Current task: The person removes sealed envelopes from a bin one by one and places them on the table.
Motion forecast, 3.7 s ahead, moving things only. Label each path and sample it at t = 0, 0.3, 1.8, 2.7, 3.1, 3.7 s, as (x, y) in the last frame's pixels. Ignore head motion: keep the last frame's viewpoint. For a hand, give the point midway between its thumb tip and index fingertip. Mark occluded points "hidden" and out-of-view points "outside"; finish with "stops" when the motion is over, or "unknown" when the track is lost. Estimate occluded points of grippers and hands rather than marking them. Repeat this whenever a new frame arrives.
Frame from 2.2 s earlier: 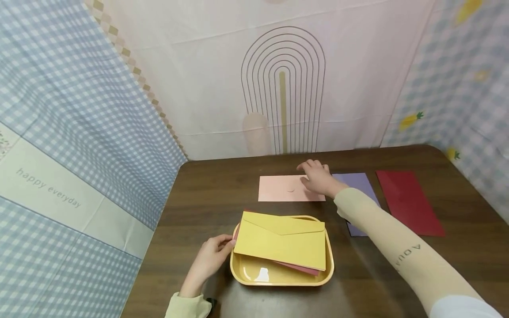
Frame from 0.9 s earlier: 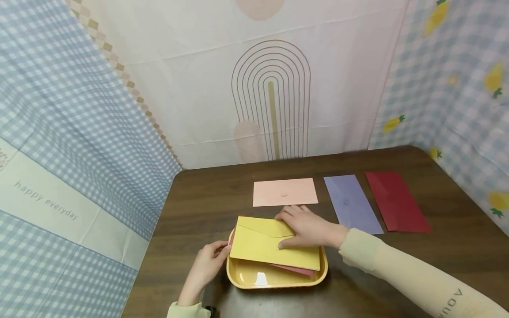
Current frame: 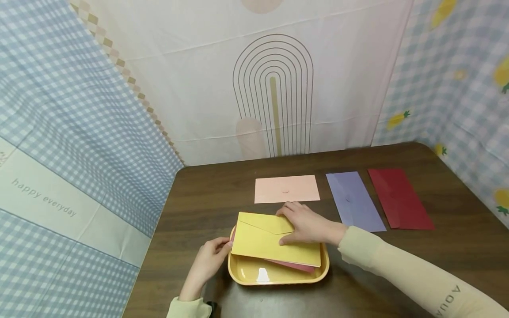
yellow envelope: (277, 239) (277, 236) (280, 225) (284, 220) (292, 210) hidden
right hand: (279, 229) (279, 226) (282, 212) (284, 207) (293, 198) unknown

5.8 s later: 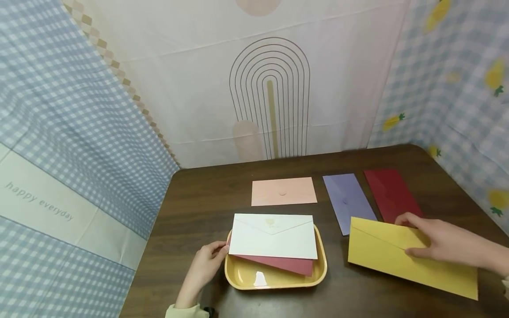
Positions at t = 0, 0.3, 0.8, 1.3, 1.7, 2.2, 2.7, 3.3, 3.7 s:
yellow envelope: (410, 257) (406, 267) (394, 260) (391, 263) (392, 265) stops
right hand: (399, 238) (392, 249) (392, 249) (386, 250) (385, 252) stops

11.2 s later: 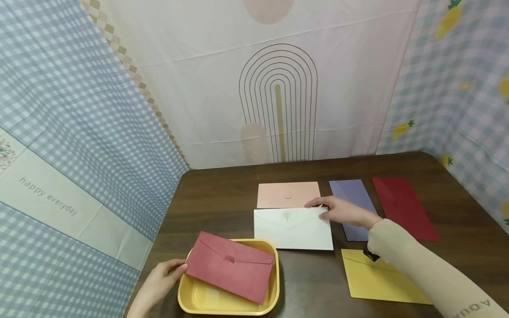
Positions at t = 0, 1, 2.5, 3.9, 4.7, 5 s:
dark red envelope: (230, 267) (230, 267) (230, 267) (211, 267) (211, 271) (210, 272)
yellow plastic bin: (229, 276) (229, 276) (229, 276) (209, 276) stops
left hand: (191, 264) (190, 263) (191, 263) (173, 262) (172, 266) (173, 276)
right hand: (313, 211) (314, 216) (269, 240) (243, 248) (243, 262) (242, 260)

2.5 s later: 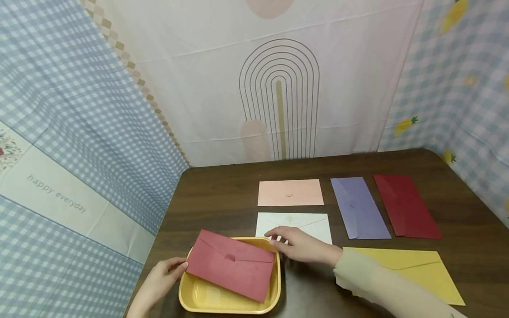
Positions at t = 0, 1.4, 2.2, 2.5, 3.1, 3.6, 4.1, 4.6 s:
dark red envelope: (231, 266) (212, 266) (212, 270) (211, 270) (210, 267) (213, 247) (232, 213) hidden
yellow plastic bin: (230, 275) (210, 275) stops
left hand: (192, 262) (173, 260) (173, 265) (173, 274) (174, 280) stops
right hand: (270, 239) (244, 247) (244, 261) (243, 259) (241, 255) (237, 231) (260, 201) unknown

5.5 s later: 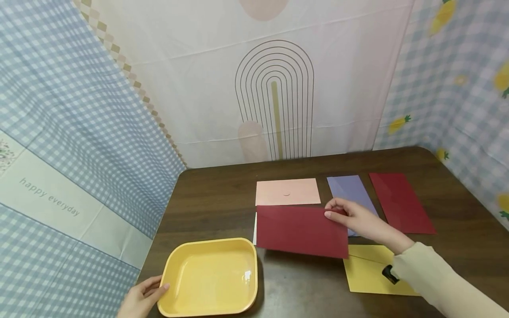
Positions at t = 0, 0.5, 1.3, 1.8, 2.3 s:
dark red envelope: (302, 231) (306, 272) (301, 282) (301, 283) hidden
right hand: (327, 214) (326, 249) (320, 259) (318, 259) unknown

